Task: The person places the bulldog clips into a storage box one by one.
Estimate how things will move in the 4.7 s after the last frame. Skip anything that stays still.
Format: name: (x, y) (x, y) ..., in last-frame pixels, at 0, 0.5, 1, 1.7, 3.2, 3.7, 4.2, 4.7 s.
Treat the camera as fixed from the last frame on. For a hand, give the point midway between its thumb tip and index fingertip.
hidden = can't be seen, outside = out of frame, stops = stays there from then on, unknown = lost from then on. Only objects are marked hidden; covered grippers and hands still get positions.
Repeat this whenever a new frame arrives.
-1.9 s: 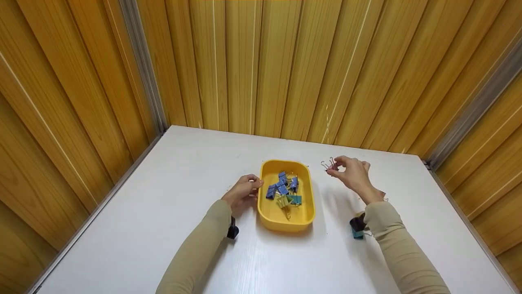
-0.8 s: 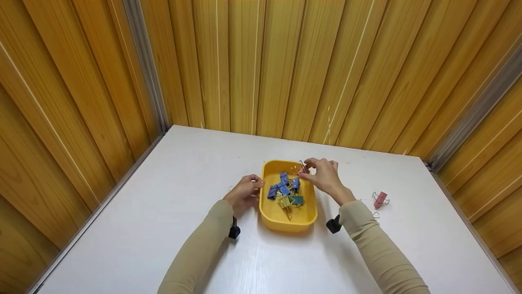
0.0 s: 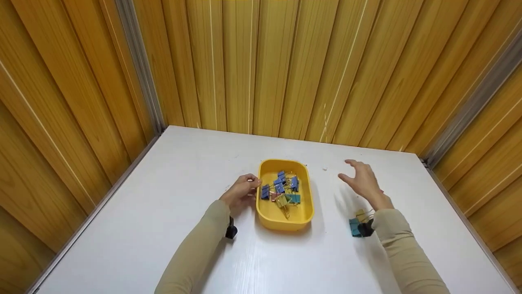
pink bulldog clip: (378, 193) (378, 194) (376, 197) (376, 195) (376, 192) (371, 183) (362, 175) (347, 166)
right hand: (347, 171) (377, 195) (381, 194) (378, 197) (377, 193) (373, 184) (364, 176) (350, 166)

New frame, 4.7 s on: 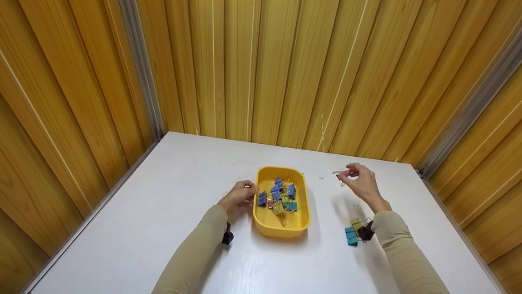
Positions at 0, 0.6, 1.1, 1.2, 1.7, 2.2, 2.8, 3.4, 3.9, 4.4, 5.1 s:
pink bulldog clip: (343, 174) (328, 170) (313, 169) (309, 169) (294, 171) (284, 180) (266, 188) stops
teal bulldog clip: (351, 236) (351, 236) (351, 236) (351, 236) (351, 236) (351, 236) (351, 236) (351, 236) (351, 236) (348, 227) (346, 213)
right hand: (346, 174) (331, 170) (317, 169) (313, 169) (297, 172) (291, 171) (331, 172) (354, 205) (357, 236) (356, 231) (348, 217)

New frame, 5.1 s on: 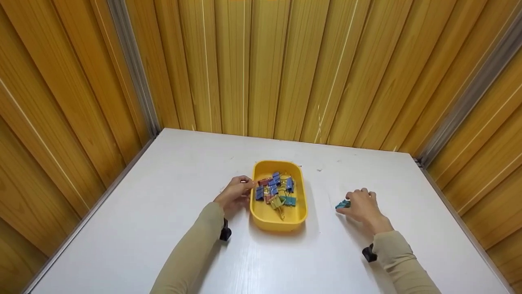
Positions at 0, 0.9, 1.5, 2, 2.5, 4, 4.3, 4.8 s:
teal bulldog clip: (343, 205) (324, 182) (295, 175) (284, 201) stops
yellow bulldog clip: (355, 212) (355, 212) (355, 212) (355, 212) (355, 212) (342, 193) (331, 185) (310, 177)
right hand: (346, 208) (327, 186) (298, 179) (301, 172) (344, 186) (348, 195) (336, 187) (317, 180)

